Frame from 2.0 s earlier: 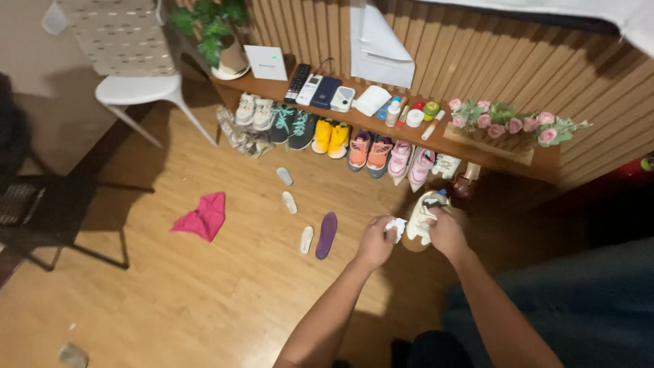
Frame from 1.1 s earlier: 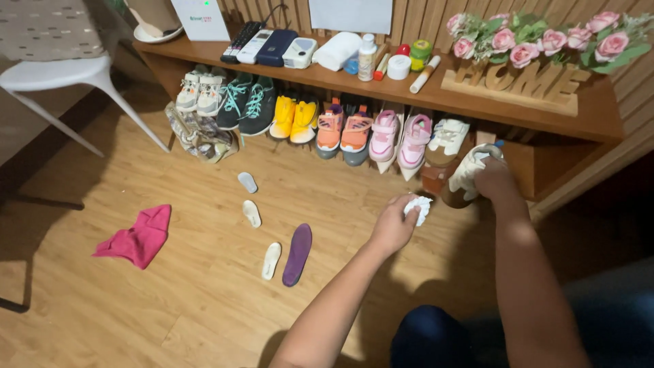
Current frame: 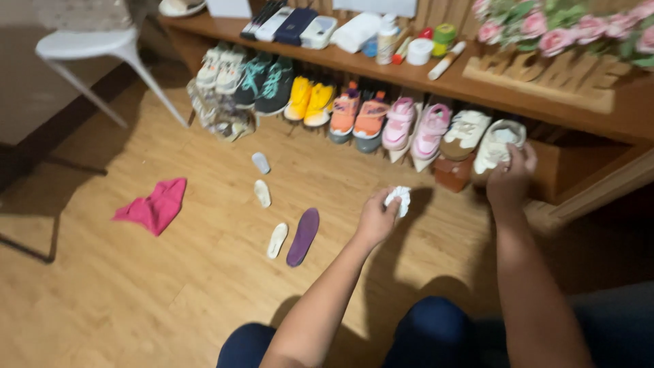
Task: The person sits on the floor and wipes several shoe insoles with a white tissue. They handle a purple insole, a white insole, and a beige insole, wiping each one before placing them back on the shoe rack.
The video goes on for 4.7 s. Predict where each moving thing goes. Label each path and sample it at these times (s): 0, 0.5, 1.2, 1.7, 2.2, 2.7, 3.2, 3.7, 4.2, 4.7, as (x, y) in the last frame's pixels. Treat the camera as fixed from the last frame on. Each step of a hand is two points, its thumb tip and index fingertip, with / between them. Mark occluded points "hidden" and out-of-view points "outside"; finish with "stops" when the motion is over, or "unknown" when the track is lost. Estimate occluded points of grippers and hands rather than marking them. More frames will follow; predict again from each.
white sneaker with brown toe: (498, 149) (479, 178) stops
crumpled white tissue: (400, 199) (353, 219) (299, 268) (237, 274) (230, 274) (255, 259) (258, 249) (257, 246) (259, 254) (258, 253)
purple insole: (302, 237) (302, 237) (302, 237) (302, 237) (302, 237) (302, 237) (302, 237) (301, 221) (273, 235) (236, 245)
left hand: (396, 200)/(394, 191) (352, 221)/(351, 212) (296, 287)/(285, 261) (224, 284)/(231, 269) (226, 277)/(228, 268) (250, 259)/(253, 253) (251, 247)/(254, 242) (253, 245)/(256, 239) (257, 254)/(258, 246) (256, 261)/(256, 246)
right hand: (501, 161)/(507, 142) (373, 215)/(370, 212) (297, 272)/(301, 265) (240, 276)/(239, 274) (244, 283)/(247, 273) (280, 264)/(286, 255) (302, 250)/(311, 252) (305, 248)/(312, 245) (289, 263)/(295, 247) (267, 275)/(266, 240)

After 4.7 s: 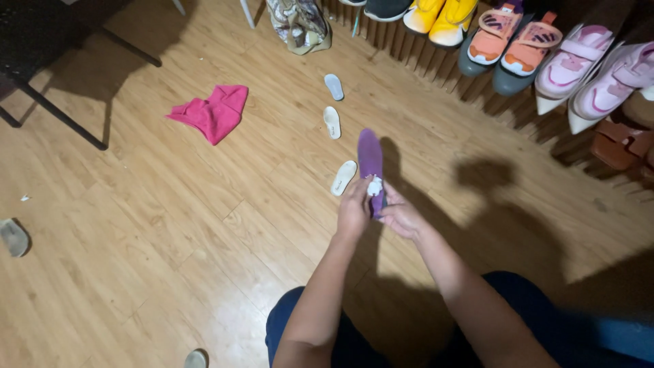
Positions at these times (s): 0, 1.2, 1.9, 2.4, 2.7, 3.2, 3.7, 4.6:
crumpled white tissue: (374, 186) (389, 193) (344, 177) (376, 199) (388, 196) (358, 190) (379, 219) (358, 194)
purple insole: (372, 170) (401, 214) (402, 220) (401, 221) (410, 233) (400, 258) (373, 216) (376, 193)
left hand: (370, 195)/(373, 179) (377, 199)/(387, 184) (343, 189)/(338, 171) (377, 202)/(369, 191) (388, 203)/(384, 184) (357, 199)/(350, 183) (379, 224)/(377, 207) (361, 201)/(354, 183)
right hand: (376, 213)/(377, 174) (400, 210)/(400, 183) (403, 216)/(399, 190) (388, 208)/(392, 184) (396, 192)/(386, 190) (388, 206)/(376, 214) (379, 177)/(366, 194) (377, 197)/(377, 184)

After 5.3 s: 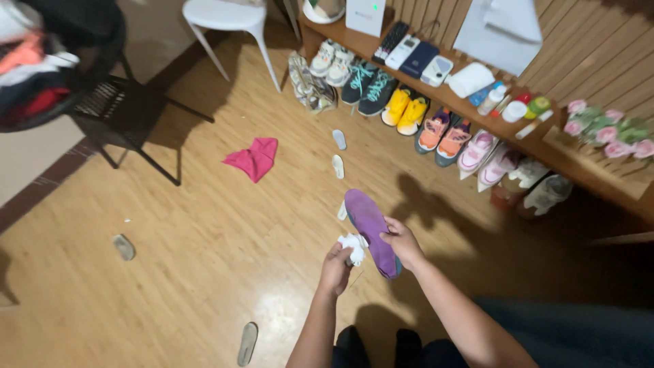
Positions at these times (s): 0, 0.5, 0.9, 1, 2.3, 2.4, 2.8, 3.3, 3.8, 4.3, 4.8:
crumpled white tissue: (353, 248) (334, 248) (306, 239) (303, 241) (288, 159) (294, 173) (295, 187) (260, 195) (224, 209) (196, 197) (224, 162)
purple insole: (372, 232) (348, 251) (326, 250) (326, 252) (338, 166) (339, 168) (327, 165) (303, 166) (236, 182) (226, 157) (259, 122)
left hand: (352, 248)/(352, 240) (333, 253)/(331, 241) (298, 240)/(304, 226) (293, 239)/(296, 220) (288, 159)/(272, 139) (293, 169)/(281, 153) (296, 182)/(294, 182) (255, 190)/(256, 191) (220, 202)/(226, 204) (192, 187)/(202, 191) (218, 151)/(226, 155)
right hand: (378, 235)/(385, 216) (355, 252)/(357, 222) (320, 238)/(334, 217) (318, 237)/(332, 216) (336, 162)/(331, 151) (339, 163)/(333, 157) (335, 145)/(329, 143) (321, 145)/(321, 139) (270, 163)/(274, 160) (236, 168)/(260, 164) (266, 141)/(281, 132)

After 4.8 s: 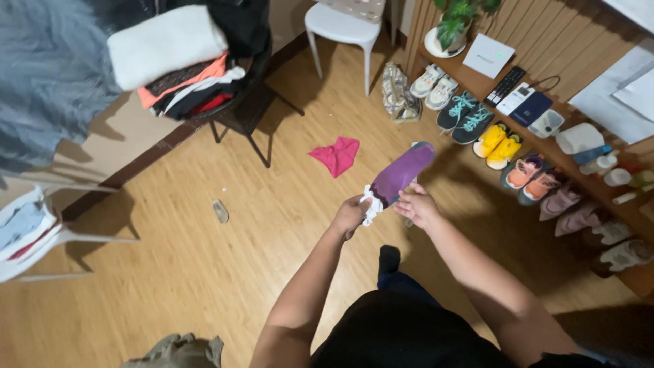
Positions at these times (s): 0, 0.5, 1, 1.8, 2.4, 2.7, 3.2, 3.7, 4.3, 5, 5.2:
crumpled white tissue: (371, 205) (386, 179) (383, 163) (375, 150) (398, 135) (409, 134) (411, 129) (404, 129) (367, 134) (353, 141) (352, 133)
purple insole: (400, 175) (411, 149) (407, 139) (406, 139) (426, 130) (432, 129) (450, 113) (461, 111) stops
pink cloth: (336, 155) (336, 155) (336, 155) (336, 155) (336, 155) (336, 155) (336, 155) (336, 155) (336, 155) (336, 155) (349, 150)
left hand: (370, 198)/(371, 198) (389, 172)/(385, 173) (387, 155)/(382, 159) (379, 143)/(374, 149) (402, 129)/(395, 131) (411, 132)/(407, 132) (413, 127)/(411, 127) (405, 127)/(404, 130) (368, 129)/(367, 129) (354, 134)/(354, 134) (353, 127)/(356, 131)
right hand: (401, 189)/(409, 180) (413, 159)/(422, 156) (404, 151)/(415, 143) (400, 149)/(414, 146) (422, 137)/(433, 134) (430, 138)/(440, 134) (446, 123)/(457, 118) (459, 121)/(468, 118) (385, 140)/(388, 139) (348, 166)/(353, 169) (356, 146)/(358, 148)

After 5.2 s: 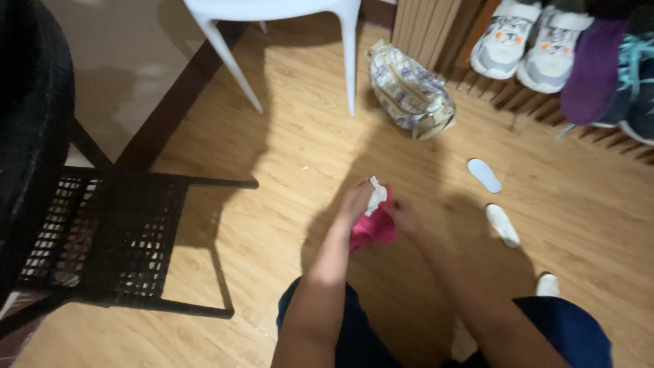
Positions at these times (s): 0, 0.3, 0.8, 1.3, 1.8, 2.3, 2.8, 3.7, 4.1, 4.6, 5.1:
crumpled white tissue: (376, 194) (375, 202) (392, 182) (428, 170) (544, 18) hidden hidden hidden hidden hidden hidden
pink cloth: (374, 223) (408, 188) (431, 155) outside hidden hidden hidden hidden hidden hidden hidden
left hand: (373, 183)/(381, 188) (374, 193)/(379, 173) (391, 170)/(395, 173) (422, 146)/(436, 153) outside unknown
right hand: (383, 209)/(385, 209) (404, 178)/(407, 170) (431, 130)/(434, 127) outside unknown

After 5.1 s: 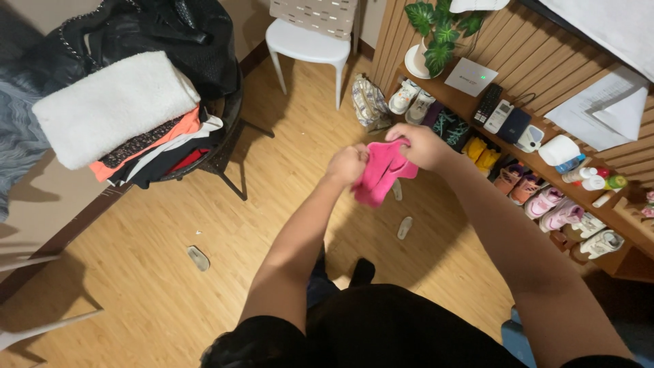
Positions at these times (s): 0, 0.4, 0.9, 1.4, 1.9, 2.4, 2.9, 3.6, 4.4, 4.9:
crumpled white tissue: hidden hidden (349, 107) hidden hidden hidden hidden (347, 178) (379, 181) (371, 171)
pink cloth: (382, 170) (368, 153) (364, 144) (355, 132) (344, 137) (359, 147) (366, 147) (387, 136) (413, 141) (392, 125)
left hand: (367, 157)/(371, 162) (357, 135)/(358, 145) (363, 108)/(366, 118) (354, 85)/(358, 95) (345, 83)/(350, 90) (318, 107)/(319, 112) (372, 137)/(372, 145) (362, 143)/(359, 137) (390, 147)/(386, 163) (381, 139)/(373, 143)
right hand: (402, 148)/(389, 140) (407, 144)/(406, 139) (385, 151)/(382, 141) (368, 138)/(368, 125) (358, 134)/(361, 130) (383, 135)/(374, 127) (377, 118)/(379, 122) (404, 116)/(408, 109) (435, 122)/(437, 120) (406, 127)/(390, 146)

